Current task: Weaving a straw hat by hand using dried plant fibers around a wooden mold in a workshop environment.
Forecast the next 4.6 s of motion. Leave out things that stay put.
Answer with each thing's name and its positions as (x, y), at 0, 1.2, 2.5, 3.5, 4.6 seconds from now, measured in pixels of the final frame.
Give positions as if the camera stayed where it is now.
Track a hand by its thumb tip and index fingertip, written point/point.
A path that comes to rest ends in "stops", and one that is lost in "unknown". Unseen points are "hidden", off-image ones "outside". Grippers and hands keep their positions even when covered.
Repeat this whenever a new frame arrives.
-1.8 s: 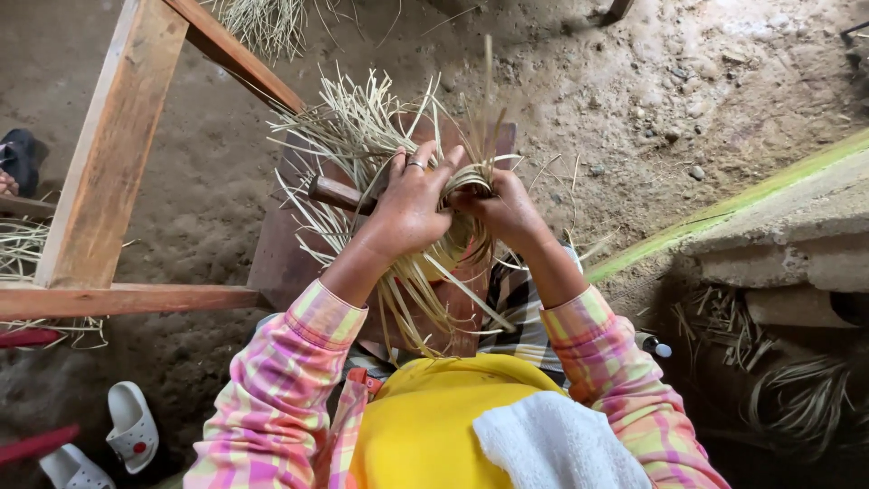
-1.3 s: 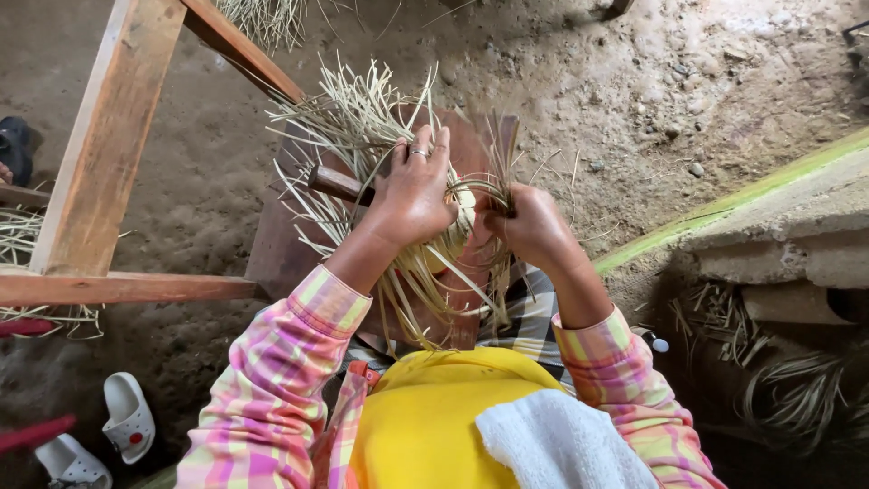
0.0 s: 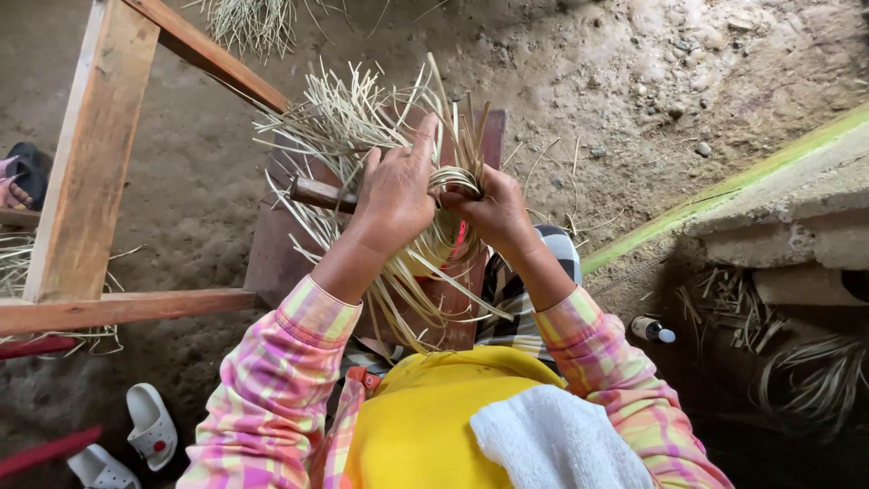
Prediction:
partly woven straw hat: (418, 220) (421, 219) (420, 219) (405, 215) (389, 206)
left hand: (428, 195)/(429, 116) (444, 205)/(453, 119) (449, 189)/(448, 182) (397, 241)/(381, 250) (382, 246)/(367, 239)
right hand: (429, 204)/(446, 192) (455, 224)/(458, 209) (451, 228)/(457, 216) (441, 201)/(441, 191) (367, 229)/(366, 221)

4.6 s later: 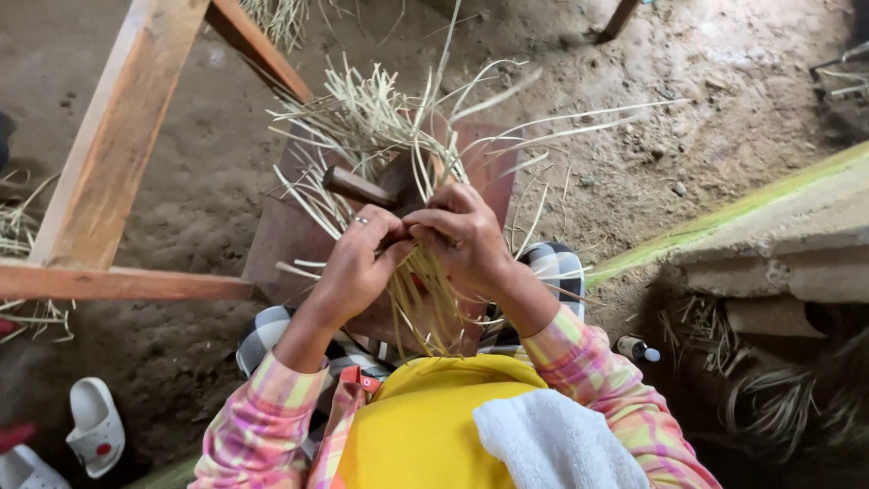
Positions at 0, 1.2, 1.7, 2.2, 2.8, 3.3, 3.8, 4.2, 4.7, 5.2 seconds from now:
partly woven straw hat: (432, 204) (435, 218) (432, 211) (436, 215) (437, 221) (439, 216) (430, 227) (424, 213) (452, 197) (445, 206)
round wooden mold with handle: (407, 187) (410, 194) (396, 192) (397, 205) (395, 211) (395, 211) (395, 211) (394, 210) (426, 211) (412, 225)
left hand: (417, 243)/(403, 235) (350, 198)/(352, 211) (346, 172)/(343, 178) (346, 186)/(340, 179) (386, 320)/(424, 306) (378, 306)/(403, 281) (383, 293)/(417, 294) (328, 259)/(407, 272) (393, 252)/(387, 261) (403, 268)/(408, 232)
right hand: (411, 224)/(410, 216) (496, 209)/(487, 213) (476, 214)/(482, 198) (480, 234)/(491, 209) (474, 233)/(485, 210) (474, 227)/(474, 223) (479, 228)/(479, 223) (484, 212)/(476, 194) (499, 217)/(488, 214) (466, 200)/(468, 184)

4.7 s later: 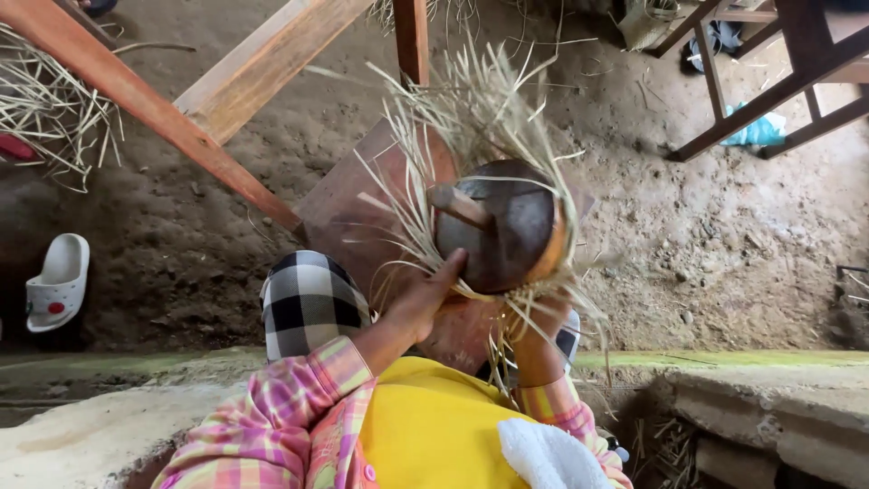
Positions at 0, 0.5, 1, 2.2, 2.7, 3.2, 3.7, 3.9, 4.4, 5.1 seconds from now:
partly woven straw hat: (523, 224) (522, 228) (513, 230) (521, 231) (520, 222) (522, 216) (531, 215) (536, 218) (549, 223) (527, 215)
round wooden mold with handle: (498, 225) (490, 231) (487, 220) (487, 206) stops
left hand: (461, 246)/(441, 253) (470, 264)/(480, 236) (416, 224)/(380, 222) (533, 119)/(539, 89) (542, 326)/(566, 310) (544, 330)/(554, 289) (553, 320)/(555, 277) (553, 295)/(559, 267) (559, 320)/(559, 266) (548, 248)/(550, 249)
right hand: (550, 262)/(539, 254) (540, 232)/(543, 220) (576, 244)/(572, 222) (576, 240)/(570, 222) (538, 242)/(545, 236) (543, 235)/(545, 226) (542, 215)/(547, 214) (567, 232)/(569, 225) (574, 255)/(578, 248) (542, 250)/(543, 236)

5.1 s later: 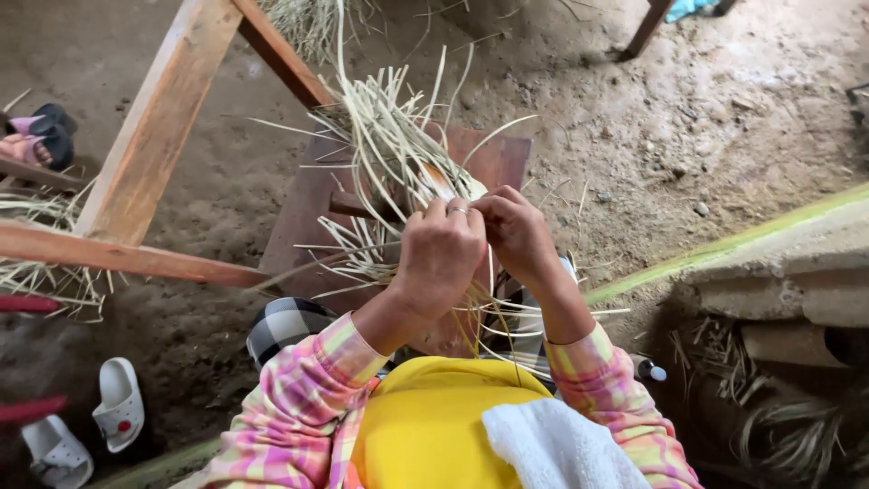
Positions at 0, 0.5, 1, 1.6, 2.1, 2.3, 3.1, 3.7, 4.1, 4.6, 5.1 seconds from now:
partly woven straw hat: (437, 197) (432, 218) (424, 206) (414, 221) (417, 212) (421, 208) (432, 217) (428, 209) (450, 212) (445, 207) (451, 200)
left hand: (464, 221)/(466, 221) (302, 187)/(300, 183) (451, 230)/(460, 224) (205, 135)/(197, 142) (408, 220)/(407, 215) (447, 220)/(443, 222) (424, 260)/(414, 269) (461, 232)/(460, 235) (462, 220)/(457, 228) (470, 217)/(460, 218) (464, 220)/(454, 219)
right hand: (473, 221)/(466, 209) (471, 219)/(468, 215) (473, 224)/(473, 226) (464, 228)/(460, 222) (456, 230)/(452, 216) (467, 221)/(464, 203) (464, 202)/(464, 192) (456, 216)/(472, 212) (501, 170)/(507, 164) (483, 203)/(492, 214) (451, 106)/(465, 122)

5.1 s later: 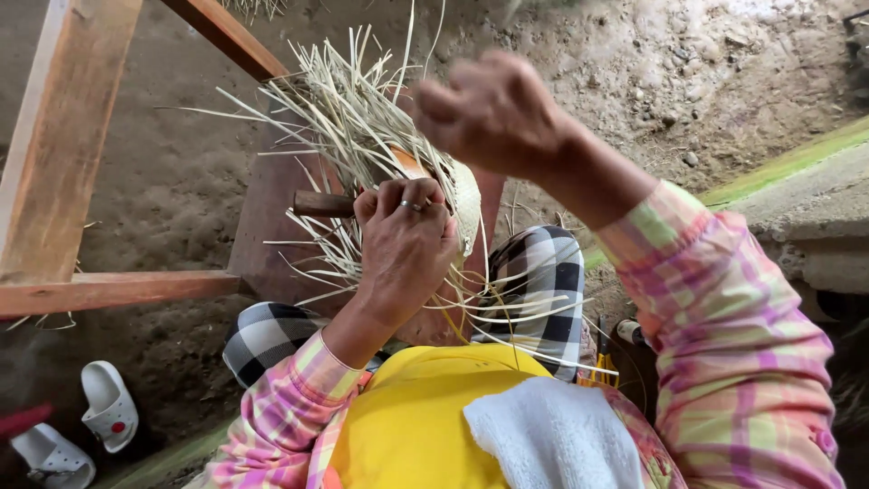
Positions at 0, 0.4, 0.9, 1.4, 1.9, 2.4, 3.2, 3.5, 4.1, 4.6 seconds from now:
left hand: (444, 219)/(432, 221) (444, 221)/(440, 225) (451, 213)/(444, 225) (447, 216)/(443, 225) (453, 218)/(444, 230) (419, 240)/(405, 255) (418, 240)/(418, 235) (450, 238)/(455, 230) (450, 214)/(437, 219) (441, 219)/(394, 128)
right hand: (418, 88)/(437, 108) (457, 76)/(462, 83) (466, 255)/(471, 237) (474, 245)/(471, 238) (482, 261)/(468, 244) (484, 221)/(470, 215) (460, 245)/(467, 214) (451, 209)/(461, 200) (459, 213)/(448, 199) (426, 200)/(436, 189)

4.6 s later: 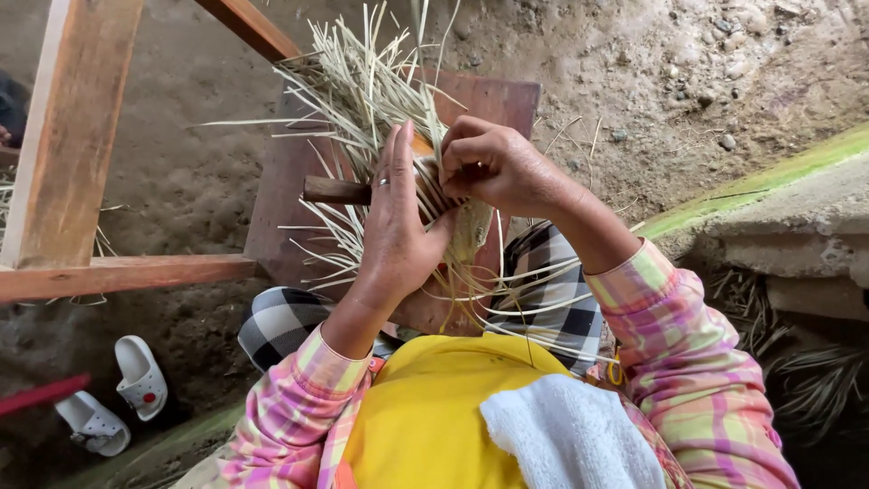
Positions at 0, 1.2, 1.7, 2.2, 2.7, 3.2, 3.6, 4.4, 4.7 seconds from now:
partly woven straw hat: (437, 190) (438, 205) (433, 195) (418, 201) (410, 200) (414, 204) (411, 198) (403, 200) (400, 195)
left hand: (453, 213)/(404, 117) (452, 213)/(407, 123) (445, 215)/(409, 126) (402, 248)/(353, 223) (416, 224)/(385, 167) (405, 252)/(382, 234) (401, 256)/(394, 246) (399, 254)/(389, 253) (396, 252)/(388, 253)
right hand: (438, 193)/(448, 181) (485, 223)/(489, 208) (463, 222)/(474, 196) (460, 222)/(461, 209) (433, 229)/(428, 226) (421, 236)/(428, 227) (394, 254)/(394, 242) (385, 224)/(381, 230) (375, 214)/(371, 221)

